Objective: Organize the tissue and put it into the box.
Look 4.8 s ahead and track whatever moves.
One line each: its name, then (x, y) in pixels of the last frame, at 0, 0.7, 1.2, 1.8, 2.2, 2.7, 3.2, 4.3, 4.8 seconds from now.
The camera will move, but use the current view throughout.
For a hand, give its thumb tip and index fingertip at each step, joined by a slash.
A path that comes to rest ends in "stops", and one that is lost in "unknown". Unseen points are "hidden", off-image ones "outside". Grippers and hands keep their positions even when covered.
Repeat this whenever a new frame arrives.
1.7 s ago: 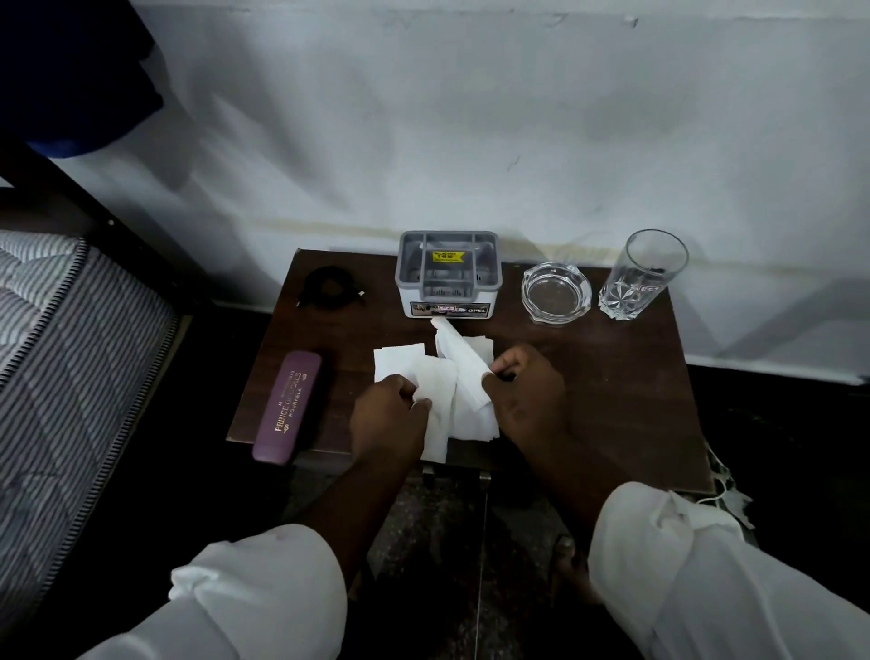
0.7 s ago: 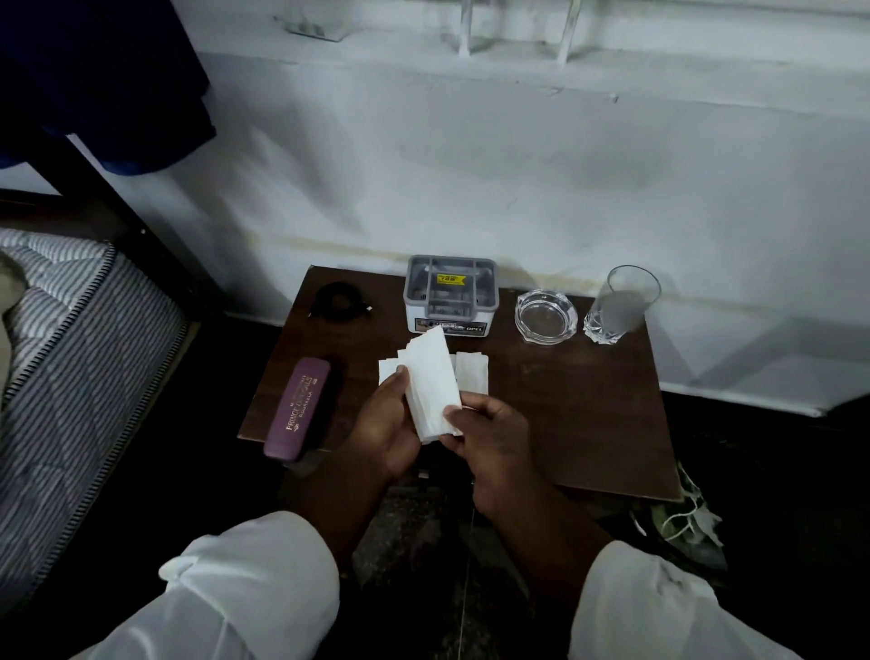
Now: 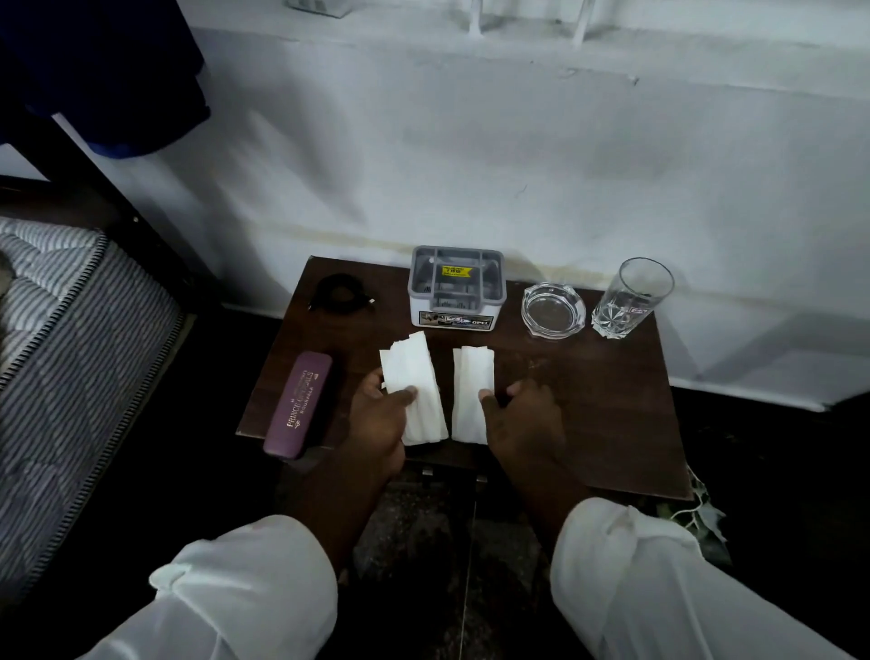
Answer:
stack of white tissues: (416, 389) (421, 393) (440, 391) (429, 378) (423, 385) (419, 381) (416, 382) (392, 398) (433, 390)
left hand: (416, 392)/(403, 373) (421, 397)/(411, 377) (429, 396)/(431, 384) (422, 402)/(428, 382) (420, 403)/(428, 376) (414, 387)/(436, 375) (392, 374)/(419, 376) (387, 395)/(384, 379) (420, 400)/(417, 378)
right hand: (486, 391)/(510, 392) (478, 398)/(486, 386) (450, 377)/(460, 349) (435, 365)/(447, 334) (434, 399)/(442, 369) (423, 386)/(430, 352) (423, 400)/(430, 362) (426, 381)/(434, 380) (457, 364)/(481, 341)

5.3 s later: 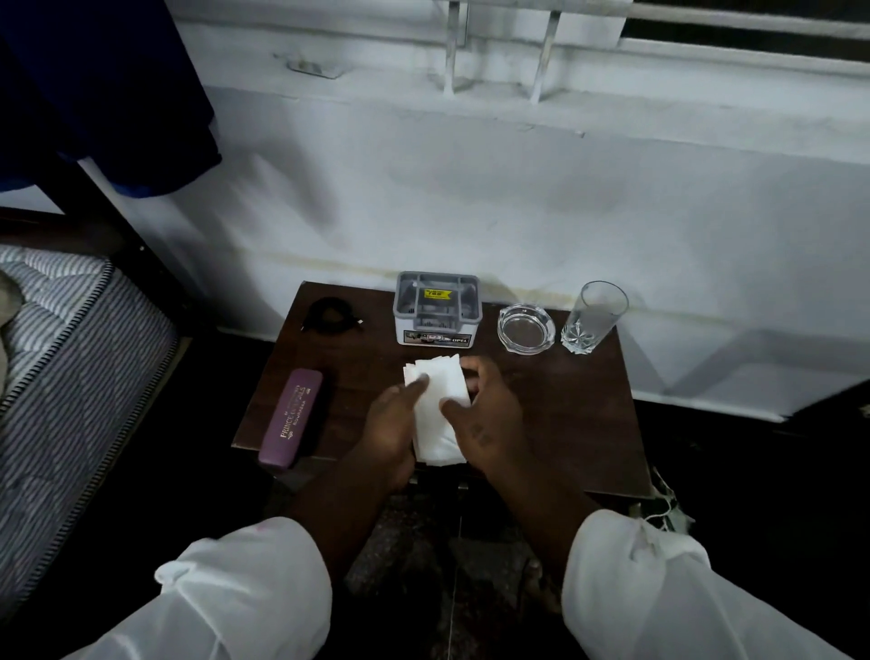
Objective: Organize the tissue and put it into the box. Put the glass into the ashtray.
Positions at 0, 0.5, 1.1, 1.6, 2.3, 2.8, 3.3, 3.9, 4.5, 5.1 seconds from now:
stack of white tissues: (436, 406) (453, 382) (496, 317) (497, 287) (473, 299) (467, 310) (477, 290) stops
clear drinking glass: (593, 318) (593, 318) (593, 318) (593, 318) (593, 318) (593, 318) (593, 318) (593, 318) (597, 315) (570, 287)
left hand: (426, 383)/(439, 388) (452, 389)/(447, 374) (477, 343)/(475, 330) (471, 320)/(456, 299) (461, 313)/(459, 287) (450, 314)/(455, 290) (461, 303)/(468, 280) (567, 331)/(561, 307) (583, 334)/(581, 307) (543, 309)/(550, 274)
right hand: (444, 403)/(457, 365) (461, 409)/(465, 404) (518, 329)/(526, 310) (520, 282)/(528, 265) (472, 272)/(479, 255) (463, 284)/(474, 264) (488, 254)/(510, 248) (604, 275)/(619, 270) (602, 345)/(614, 301) (564, 305)/(586, 270)

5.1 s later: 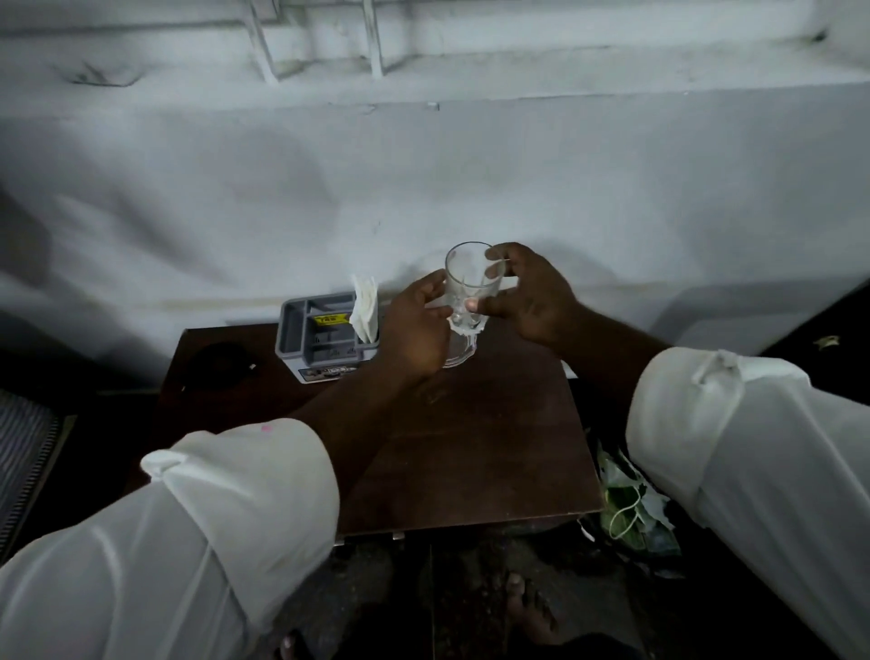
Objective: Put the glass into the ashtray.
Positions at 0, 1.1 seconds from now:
clear drinking glass: (472, 287) (441, 316)
left hand: (443, 320)/(447, 276) (430, 348)/(436, 315)
right hand: (467, 310)/(487, 263) (443, 349)/(469, 290)

